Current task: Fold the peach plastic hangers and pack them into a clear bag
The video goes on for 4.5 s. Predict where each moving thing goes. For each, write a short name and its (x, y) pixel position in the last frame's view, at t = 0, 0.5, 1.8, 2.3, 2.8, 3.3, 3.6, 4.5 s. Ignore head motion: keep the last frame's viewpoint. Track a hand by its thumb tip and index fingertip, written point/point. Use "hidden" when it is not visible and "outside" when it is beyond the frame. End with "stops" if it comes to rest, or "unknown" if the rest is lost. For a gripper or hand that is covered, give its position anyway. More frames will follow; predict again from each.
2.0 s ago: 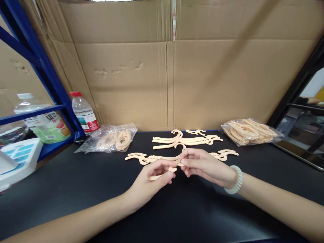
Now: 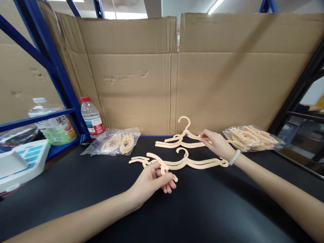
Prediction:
peach plastic hanger: (185, 133) (196, 141) (190, 164) (187, 155) (193, 144) (189, 160) (189, 164) (189, 163)
small peach hanger end piece: (163, 165) (141, 154) (140, 159) (138, 159) (141, 163) (143, 175) (144, 169) (145, 164)
left hand: (176, 173)/(168, 178) (157, 158)/(155, 160) (154, 167)/(149, 167) (155, 164)/(148, 166) (163, 170)/(163, 175) (167, 212)/(182, 196) (170, 211)/(181, 190) (171, 211)/(182, 184)
right hand: (201, 138)/(202, 140) (211, 153)/(205, 149) (207, 163)/(202, 163) (206, 165)/(201, 161) (209, 156)/(206, 153) (207, 166)/(206, 169) (209, 169)/(208, 172) (205, 167)/(195, 160)

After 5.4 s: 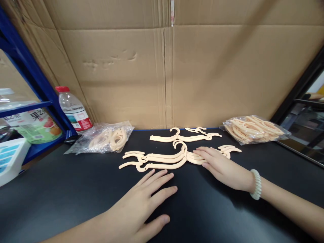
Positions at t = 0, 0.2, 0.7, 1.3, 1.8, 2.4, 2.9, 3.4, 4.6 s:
small peach hanger end piece: (195, 131) (195, 131) (195, 131) (195, 131) (195, 131) (195, 131) (195, 131) (195, 131) (176, 135)
left hand: (163, 216)/(180, 190) (163, 215)/(178, 188) (163, 215)/(178, 189) (163, 217)/(178, 190) (164, 216)/(178, 191) (164, 217)/(179, 191) (163, 214)/(179, 191) (162, 208)/(176, 191) (164, 185)/(172, 172)
right hand: (204, 162)/(194, 153) (204, 162)/(194, 154) (204, 163)/(194, 153) (203, 163)/(194, 153) (203, 163)/(194, 153) (203, 163)/(194, 154) (203, 163)/(193, 154) (208, 137)/(204, 131) (187, 142)/(186, 144)

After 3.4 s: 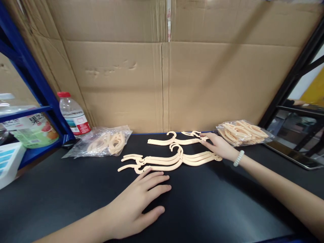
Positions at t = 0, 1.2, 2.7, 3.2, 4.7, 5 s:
peach plastic hanger: (173, 141) (173, 141) (183, 133) (184, 154) (184, 161) (184, 162)
small peach hanger end piece: (191, 135) (172, 139) (125, 168) (125, 150) (127, 157) (125, 157)
left hand: (159, 207)/(173, 191) (162, 183)/(169, 173) (147, 168)/(145, 169) (141, 159)/(140, 166) (144, 163)/(138, 170) (143, 164)/(135, 171)
right hand: (202, 140)/(199, 135) (182, 145)/(181, 146) (196, 142)/(192, 137) (199, 156)/(195, 154) (198, 162)/(191, 161) (199, 164)/(194, 161)

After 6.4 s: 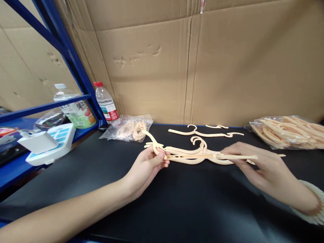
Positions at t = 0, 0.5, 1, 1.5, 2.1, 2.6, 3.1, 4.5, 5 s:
peach plastic hanger: (213, 157) (212, 155) (213, 145) (215, 136) (211, 158) (209, 157) (207, 155) stops
small peach hanger end piece: (154, 142) (152, 143) (147, 142) (157, 149) (155, 156) (155, 155) (155, 151) stops
left hand: (170, 151)/(164, 156) (169, 152)/(161, 156) (168, 150)/(161, 154) (182, 169)/(186, 180) (184, 206)/(202, 191) (184, 201)/(197, 186) (187, 204)/(197, 176) (185, 194)/(197, 181) (186, 193)/(198, 180)
right hand: (234, 159)/(223, 155) (233, 162)/(223, 158) (230, 161)/(221, 154) (228, 151)/(229, 156) (230, 166)/(232, 170) (222, 161)/(217, 147) (214, 161)/(212, 145) unknown

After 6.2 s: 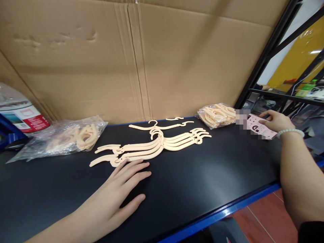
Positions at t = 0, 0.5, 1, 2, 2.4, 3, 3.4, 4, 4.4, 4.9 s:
peach plastic hanger: (155, 127) (155, 127) (155, 127) (155, 127) (155, 127) (155, 127) (153, 129) (161, 127) (169, 139) (168, 145)
small peach hanger end piece: (175, 119) (175, 119) (175, 119) (173, 119) (157, 119) (107, 162) (94, 160) (76, 152) (82, 154) (82, 156)
left hand: (141, 194)/(153, 176) (140, 194)/(153, 176) (139, 193)/(153, 174) (137, 199)/(154, 179) (133, 174)/(140, 162) (124, 161)/(125, 169) (123, 160)/(118, 165) (108, 151)/(106, 155) (112, 157)/(106, 162) (111, 160)/(107, 165)
right hand: (259, 122)/(260, 119) (258, 123)/(258, 122) (258, 111)/(255, 112) (178, 120)/(179, 118) (169, 117)/(169, 120) (147, 133)/(149, 138) (164, 130)/(164, 130) (174, 135)/(173, 133) (180, 139)/(175, 138) (183, 142)/(175, 140)

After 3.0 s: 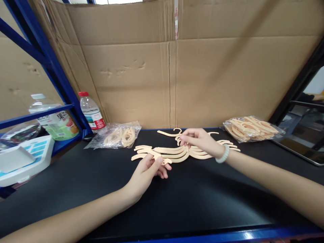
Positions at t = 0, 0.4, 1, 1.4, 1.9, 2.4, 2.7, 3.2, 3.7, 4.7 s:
peach plastic hanger: (180, 134) (180, 135) (191, 134) (200, 145) (201, 150) (201, 156) (199, 159) (197, 152) (193, 143) (187, 155)
small peach hanger end piece: (156, 155) (146, 152) (136, 144) (142, 146) (143, 147) (145, 150) (144, 150) (142, 151) (137, 151) (144, 154)
left hand: (166, 156)/(164, 164) (164, 156)/(158, 159) (153, 147)/(150, 150) (157, 152)/(153, 155) (158, 154)/(154, 157) (160, 157)/(154, 161) (162, 159)/(154, 162) (161, 160)/(151, 162) (157, 154)/(151, 156) (173, 203)/(183, 175)
right hand: (180, 137)/(180, 142) (190, 136)/(190, 137) (203, 141)/(202, 140) (210, 146)/(205, 144) (213, 149)/(205, 146) (211, 152)/(205, 150) (213, 155)/(203, 153) (206, 155)/(201, 152) (206, 154)/(200, 149) (205, 159)/(196, 154)

